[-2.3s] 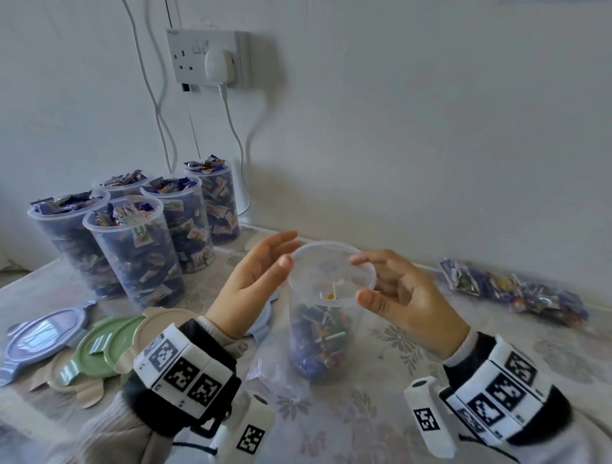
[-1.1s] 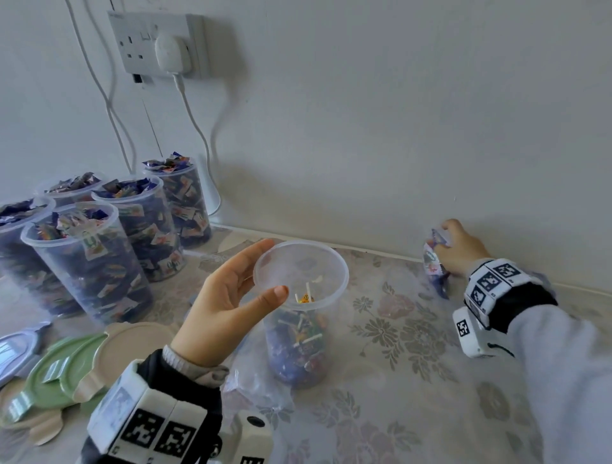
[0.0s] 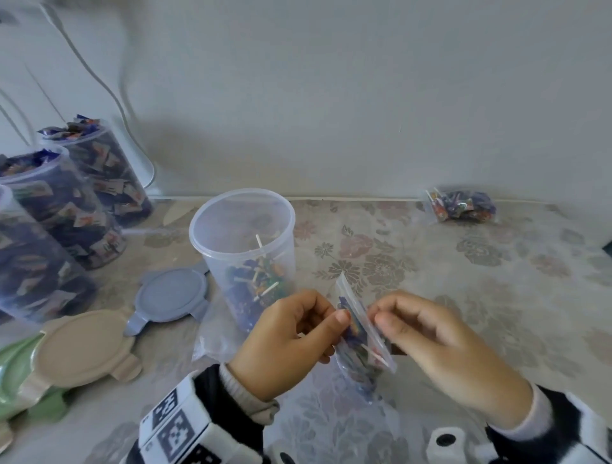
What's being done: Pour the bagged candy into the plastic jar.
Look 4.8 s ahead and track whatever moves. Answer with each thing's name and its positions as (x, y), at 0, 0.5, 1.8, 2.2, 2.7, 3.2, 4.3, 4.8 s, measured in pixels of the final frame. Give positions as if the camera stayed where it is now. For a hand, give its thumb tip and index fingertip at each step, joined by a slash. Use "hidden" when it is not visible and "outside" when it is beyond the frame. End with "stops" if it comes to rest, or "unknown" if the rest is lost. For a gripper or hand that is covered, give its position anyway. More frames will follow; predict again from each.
clear zip bag of candy: (360, 340) (354, 350) (372, 342) (360, 331) (351, 272) (315, 203) (256, 120) (259, 110)
left hand: (347, 315)/(339, 327) (350, 328)/(341, 337) (342, 318)/(342, 307) (334, 277)/(368, 276) (318, 207)/(347, 196) (239, 134)/(258, 110) (190, 151)/(196, 149) (189, 158)/(193, 156)
right hand: (373, 311)/(366, 333) (357, 348)/(359, 362) (384, 313)/(400, 338) (388, 296)/(409, 324) (363, 252)/(338, 256) (354, 198)/(335, 185) (265, 35)/(276, 34) outside

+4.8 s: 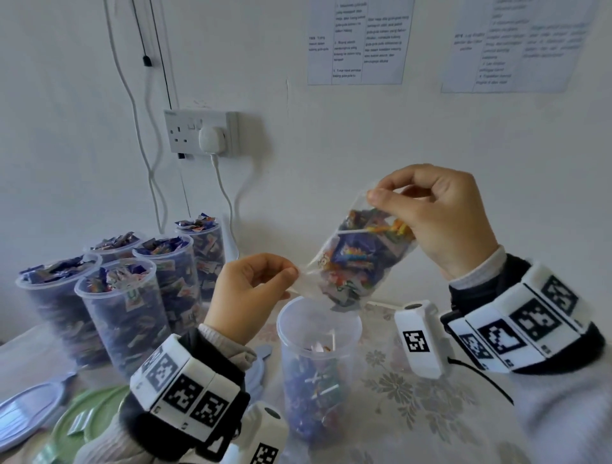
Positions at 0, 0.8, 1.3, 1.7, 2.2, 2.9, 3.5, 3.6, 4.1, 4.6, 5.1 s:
clear zip bag of candy: (356, 256) (355, 261) (364, 260) (357, 264) (353, 276) (350, 275) (360, 266) (362, 264) (361, 266) (353, 277) (354, 262)
left hand: (292, 271)/(298, 272) (310, 279)/(307, 282) (318, 281)/(317, 270) (300, 281)/(306, 276) (311, 283)/(313, 288) (303, 286)/(313, 290) (309, 282)/(308, 281) (309, 280)/(310, 279) (302, 279)/(300, 282) (307, 278)/(314, 282) (304, 267)/(307, 272)
right hand: (363, 192)/(373, 195) (361, 204)/(369, 207) (374, 202)/(380, 196) (363, 208)/(372, 202) (348, 222)/(356, 213) (345, 219)/(354, 210) (368, 200)/(381, 191) (372, 199)/(384, 191) (369, 210)/(378, 198) (349, 207)/(357, 207) (354, 186)/(362, 187)

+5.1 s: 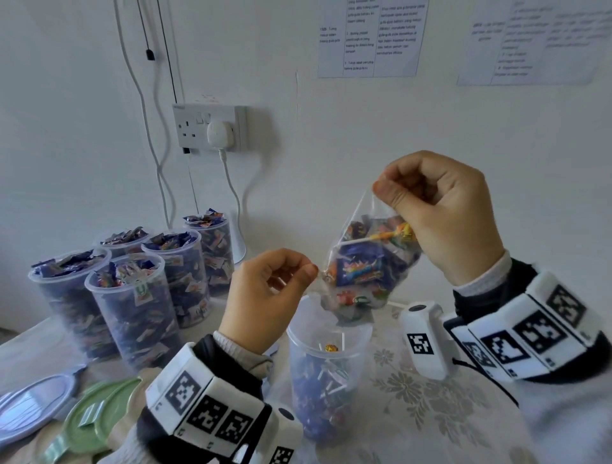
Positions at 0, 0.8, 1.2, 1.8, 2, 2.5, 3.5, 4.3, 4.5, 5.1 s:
clear zip bag of candy: (366, 260) (365, 257) (362, 274) (374, 252) (362, 266) (368, 259) (369, 258) (351, 240) (347, 242) (303, 245)
left hand: (314, 265)/(317, 270) (310, 262)/(315, 269) (316, 263)/(319, 271) (318, 257)/(318, 267) (315, 263)/(320, 269) (308, 261)/(314, 265) (305, 266)/(311, 270) (292, 272)/(297, 275) (287, 272)/(291, 274) (255, 250)/(254, 251)
right hand: (368, 182)/(377, 183) (379, 179)/(391, 177) (364, 195)/(369, 193) (373, 172)/(384, 167) (355, 197)/(366, 192) (377, 178)/(387, 175) (403, 201)/(399, 212) (367, 190)/(368, 183) (363, 186)/(363, 182) (353, 236)/(350, 225)

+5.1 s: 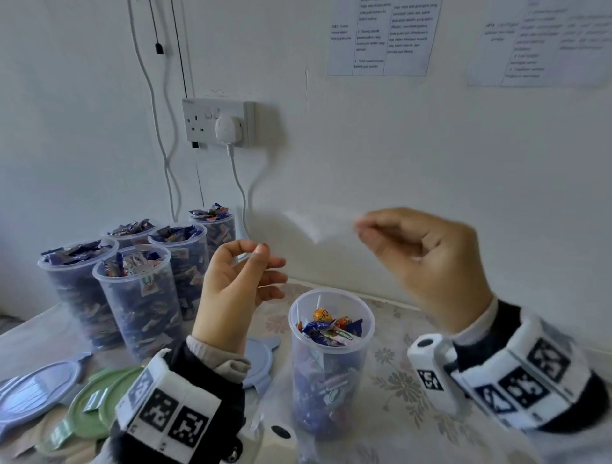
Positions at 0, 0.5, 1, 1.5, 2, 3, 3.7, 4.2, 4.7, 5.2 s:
clear plastic jar: (328, 364) (328, 364) (365, 351) (372, 310) (335, 356) stops
clear zip bag of candy: (311, 239) (282, 293) (298, 371) (317, 374) (283, 405) stops
clear zip bag of candy: hidden (531, 342) (531, 342) (531, 342) (531, 342) (510, 332) (511, 345) (463, 359) outside outside
left hand: (261, 244)/(260, 245) (253, 295)/(242, 281) (268, 357)/(278, 342) (287, 376)/(305, 362) (279, 357)/(295, 347) (321, 342)/(310, 289) (323, 345)/(310, 287) (382, 377)/(400, 364) (398, 428)/(402, 442) outside/(413, 454)
right hand: (359, 233)/(357, 222) (341, 348)/(338, 303) (401, 341)/(399, 331) (424, 306)/(420, 303) (371, 350)/(368, 339) (501, 331)/(514, 333) (511, 365)/(506, 332) (463, 357)/(457, 328) outside/(440, 453) (434, 434)/outside

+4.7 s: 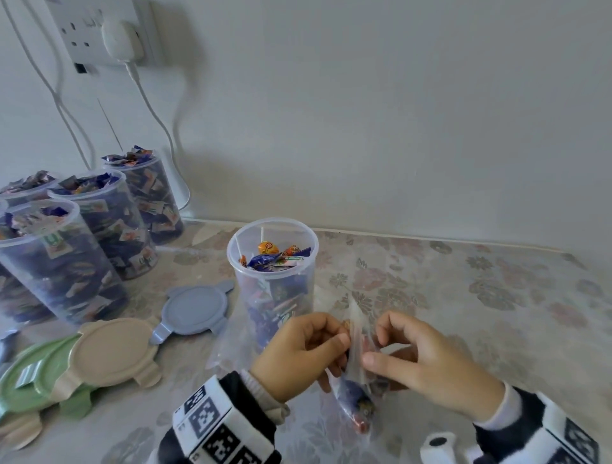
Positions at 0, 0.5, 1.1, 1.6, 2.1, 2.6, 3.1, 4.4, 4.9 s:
clear zip bag of candy: (358, 371) (354, 375) (353, 364) (368, 363) (358, 341) (329, 296) (326, 205) (297, 162) (295, 147)
left hand: (346, 338)/(349, 349) (361, 365)/(358, 356) (327, 351)/(332, 354) (359, 319)/(354, 297) (357, 276)/(365, 280) (282, 229)/(301, 220) (239, 181)/(246, 181) (238, 188)/(239, 189) (235, 178)/(235, 180)
right hand: (357, 367)/(381, 351) (373, 336)/(365, 376) (381, 341)/(397, 364) (390, 341)/(400, 370) (379, 298)/(358, 305) (406, 289)/(380, 277) (384, 146)/(384, 148) (303, 55)/(305, 42) (303, 35)/(303, 24)

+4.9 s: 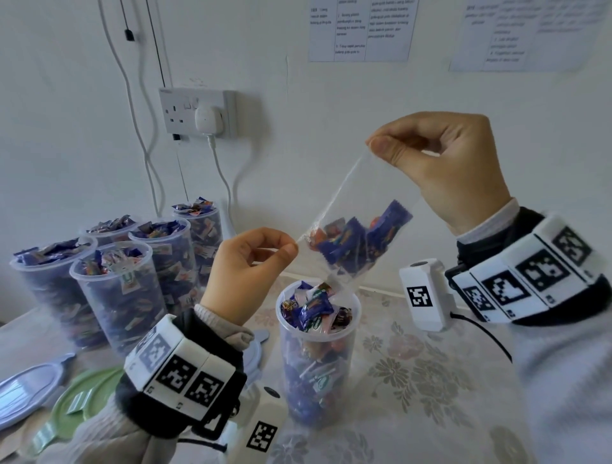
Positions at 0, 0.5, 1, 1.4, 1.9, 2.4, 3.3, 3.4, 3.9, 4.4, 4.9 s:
clear zip bag of candy: (354, 228) (347, 232) (336, 240) (335, 223) (337, 226) (338, 233) (335, 230) (335, 226) (337, 221) (343, 213) (339, 206)
left hand: (293, 244)/(295, 246) (290, 251)/(290, 253) (280, 262)/(280, 267) (282, 261)/(282, 264) (288, 264)/(288, 268) (292, 262)/(293, 265) (296, 259)/(300, 255) (293, 255)/(297, 253) (287, 257)/(295, 259) (299, 250)/(295, 250) (286, 249)/(284, 250)
right hand: (368, 141)/(369, 135) (348, 143)/(349, 140) (340, 153)/(341, 161) (337, 151)/(335, 139) (341, 160)/(354, 149) (340, 165)/(350, 154) (339, 163)/(350, 154) (340, 159)/(350, 151) (343, 155)/(354, 146) (351, 137)/(366, 129) (350, 142)/(359, 135)

